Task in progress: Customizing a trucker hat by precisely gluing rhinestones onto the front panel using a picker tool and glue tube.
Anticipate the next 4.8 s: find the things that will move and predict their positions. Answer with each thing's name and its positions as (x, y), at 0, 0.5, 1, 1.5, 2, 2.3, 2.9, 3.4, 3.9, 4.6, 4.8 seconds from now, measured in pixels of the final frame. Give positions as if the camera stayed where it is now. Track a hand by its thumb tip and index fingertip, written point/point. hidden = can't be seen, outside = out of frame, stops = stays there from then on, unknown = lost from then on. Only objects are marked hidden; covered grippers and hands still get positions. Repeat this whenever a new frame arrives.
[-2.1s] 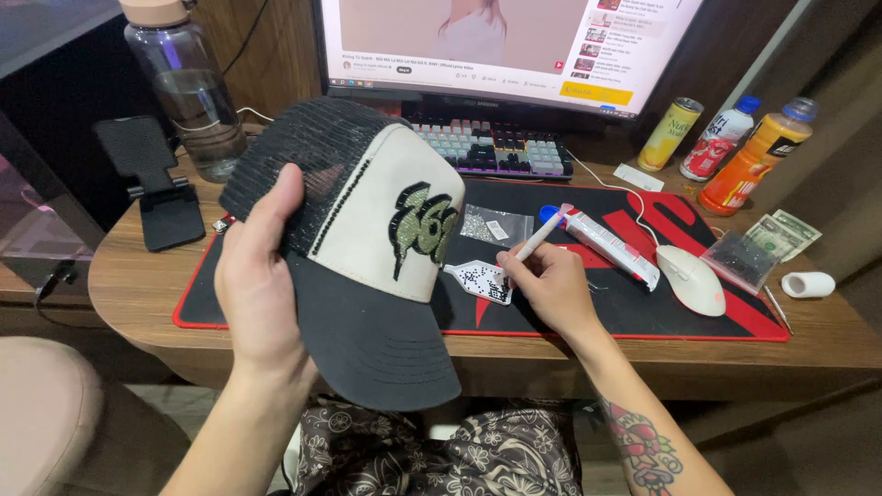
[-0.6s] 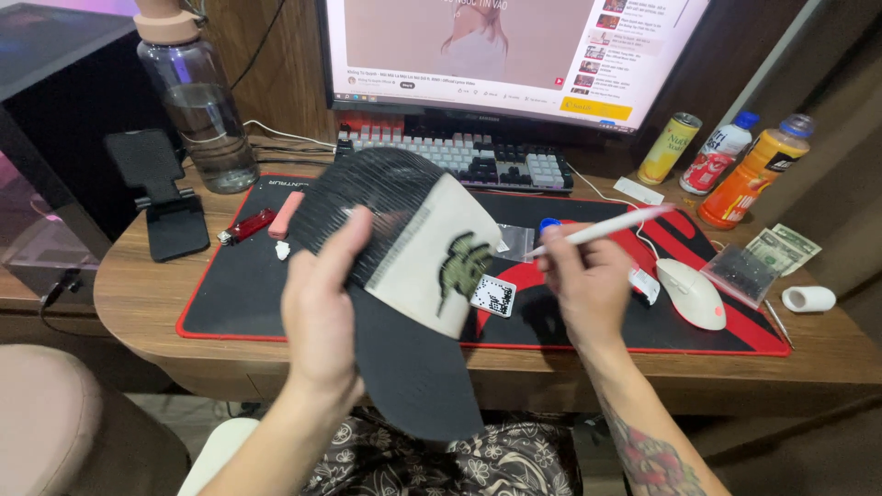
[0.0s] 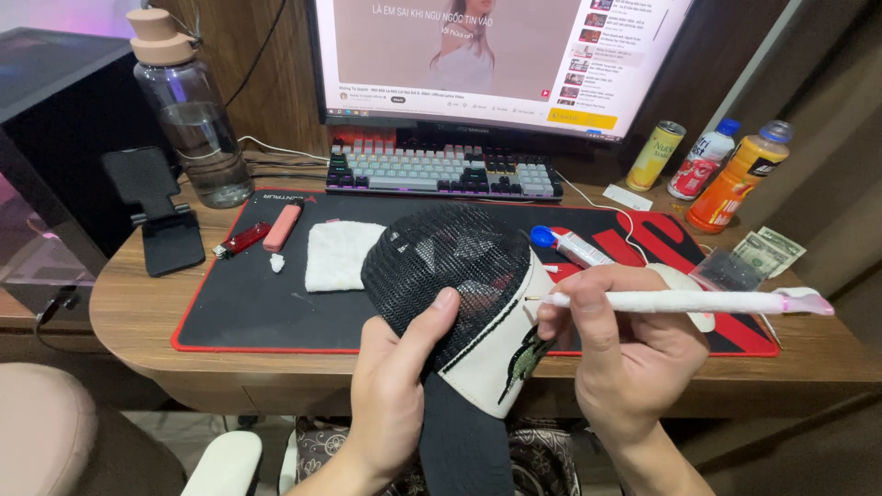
black and white trucker hat: (458, 320) (452, 321) (451, 321) (464, 327) (378, 276) (361, 268) (367, 274) (371, 276) (434, 312) (454, 321) (453, 320)
white rhinestone picker pen: (682, 302) (676, 308) (671, 308) (687, 273) (555, 247) (525, 257) (518, 260) (516, 259) (679, 270) (681, 304) (677, 303)
left hand: (445, 300)/(453, 307) (448, 301)/(470, 302) (447, 301)/(474, 298) (435, 281)/(439, 291) (332, 205)/(354, 196) (304, 194)/(329, 185) (312, 200)/(332, 199) (323, 198)/(337, 200) (401, 264)/(401, 240) (442, 299)/(465, 301) (443, 300)/(466, 304)
right hand: (590, 279)/(573, 287) (577, 283)/(566, 288) (570, 282)/(560, 290) (620, 256)/(603, 270) (514, 253)/(514, 262) (486, 277)/(489, 283) (485, 280)/(486, 287) (482, 281)/(485, 287) (598, 259)/(581, 266) (582, 282)/(570, 286) (576, 284)/(565, 288)

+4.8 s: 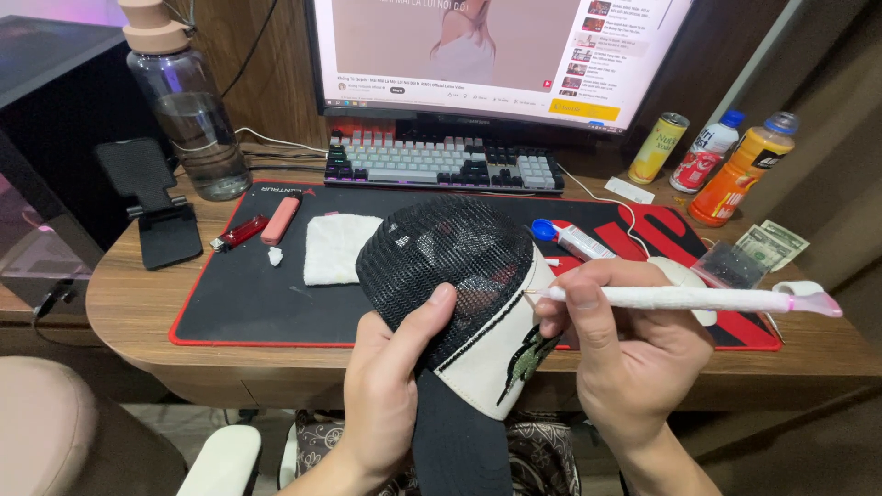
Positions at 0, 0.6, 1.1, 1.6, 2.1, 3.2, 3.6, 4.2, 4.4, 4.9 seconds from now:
black and white trucker hat: (455, 314) (456, 313) (462, 322) (450, 330) (418, 249) (494, 193) (485, 190) (499, 188) (506, 185) (496, 195)
white rhinestone picker pen: (685, 298) (684, 293) (694, 264) (655, 230) (552, 280) hidden hidden hidden hidden hidden
left hand: (444, 294)/(467, 297) (440, 292)/(450, 300) (426, 273)/(425, 280) (398, 242)/(432, 236) (337, 195)/(403, 195) (382, 242)/(435, 228) (458, 274)/(471, 235) (455, 280)/(466, 245) (445, 278)/(458, 245) (428, 278)/(457, 256)
right hand: (581, 277)/(569, 281) (586, 271)/(571, 279) (623, 252)/(598, 269) (602, 201)/(603, 200) (535, 272)/(519, 266) (567, 229)/(533, 214) (556, 228)/(504, 225) (568, 227)/(522, 218) (574, 226)/(525, 213) (555, 229)/(526, 237)

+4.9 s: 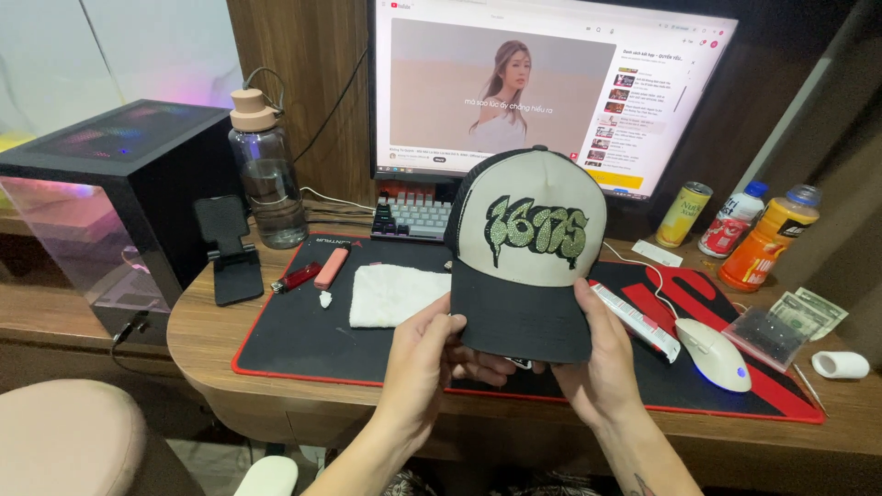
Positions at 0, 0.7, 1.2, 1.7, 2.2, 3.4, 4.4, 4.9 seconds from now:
black and white trucker hat: (525, 251) (515, 252) (517, 250) (515, 246) (517, 244) (502, 253) (517, 252) (515, 253)
left hand: (464, 320)/(490, 303) (471, 308)/(490, 295) (475, 316)/(449, 287) (472, 315)/(486, 294) (486, 325)/(483, 297) (461, 308)/(476, 278) (480, 326)/(499, 309) (465, 320)/(473, 284)
right hand: (579, 283)/(552, 290) (572, 283)/(549, 295) (571, 284)/(560, 291) (575, 282)/(545, 278) (577, 282)/(532, 271) (554, 293)/(525, 282) (577, 288)/(553, 263) (571, 288)/(554, 263)

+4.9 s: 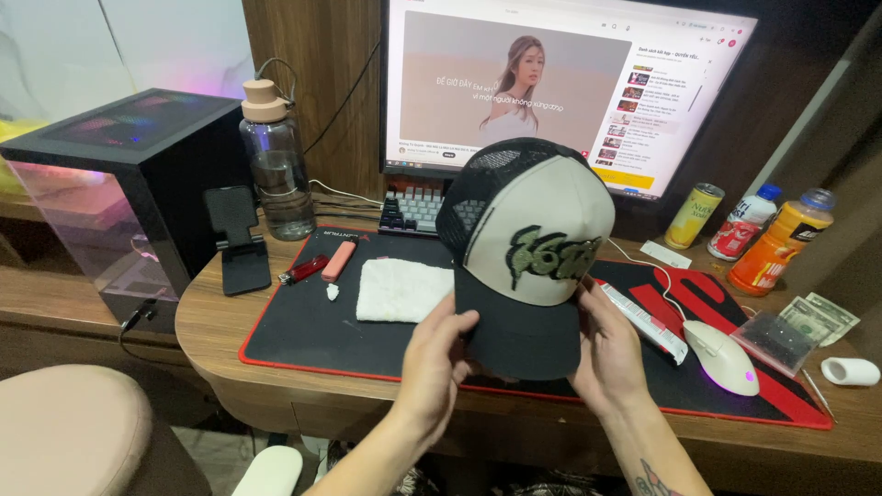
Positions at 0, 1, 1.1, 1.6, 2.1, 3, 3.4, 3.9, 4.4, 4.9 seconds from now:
black and white trucker hat: (525, 251) (447, 218) (434, 219) (423, 228) (438, 234) (452, 247) (446, 315) (450, 302) (447, 307) (446, 309)
white glue tube: (644, 322) (644, 322) (644, 322) (644, 322) (644, 322) (644, 322) (621, 303) (627, 312) stops
left hand: (473, 318)/(482, 281) (418, 278)/(429, 250) (420, 274)/(419, 231) (448, 291)/(427, 250) (464, 301)/(453, 261) (443, 314)/(436, 262) (385, 273)/(441, 248) (368, 251)/(416, 234) (371, 253)/(421, 246) (368, 261)/(412, 253)
right hand: (581, 288)/(564, 262) (593, 287)/(594, 267) (599, 301)/(600, 290) (555, 333)/(560, 310) (562, 333)/(559, 302) (608, 307)/(623, 281) (615, 319)/(629, 284) (641, 337)/(646, 316) (643, 343)/(643, 309) (649, 328)/(641, 303)

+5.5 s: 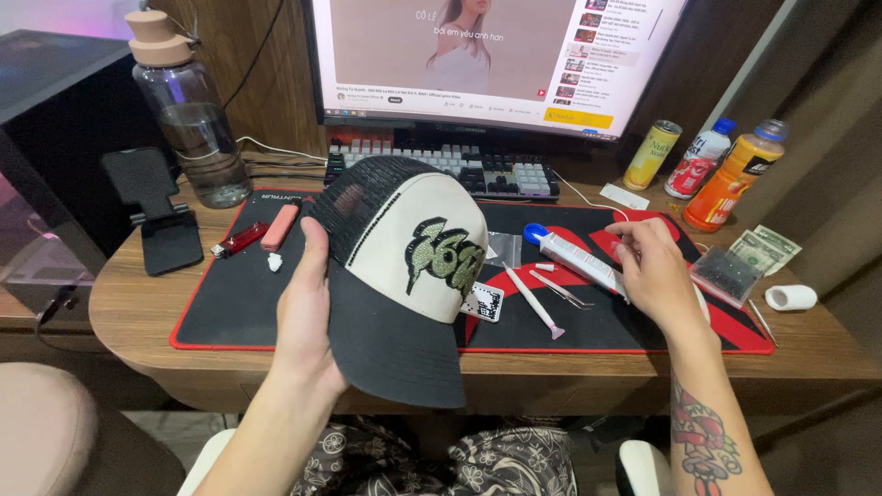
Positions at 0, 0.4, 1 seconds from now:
white glue tube: (584, 266) (580, 262) (625, 203)
left hand: (307, 223)/(359, 211) (301, 217)/(354, 205) (324, 220)/(383, 203)
right hand: (621, 250)/(609, 230) (600, 246)/(601, 235) (637, 212)/(609, 202)

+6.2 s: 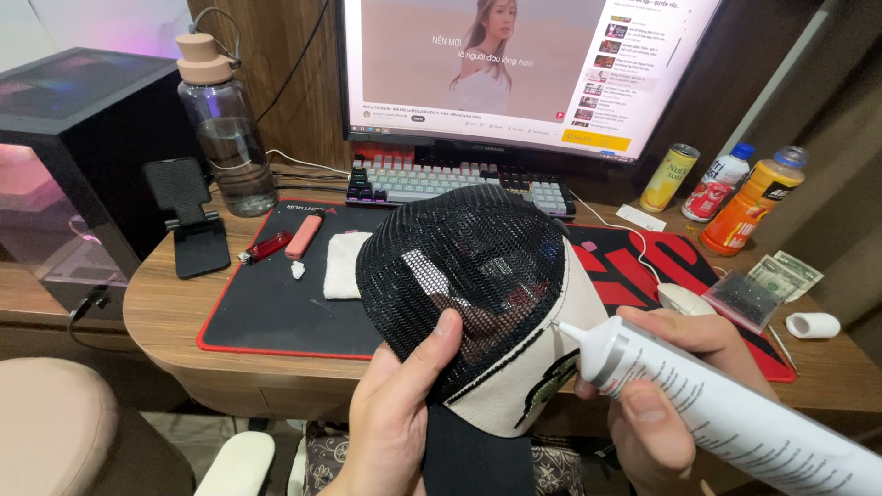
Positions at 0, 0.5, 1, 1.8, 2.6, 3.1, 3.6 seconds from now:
white glue tube: (730, 411) (726, 415) (730, 407) (733, 406) (736, 396) stops
right hand: (635, 386)/(642, 320) (644, 390)/(651, 322) (638, 383)/(647, 324) (635, 381)/(645, 321) (644, 368)/(640, 313) (646, 364)/(637, 309) (678, 362)/(642, 302)

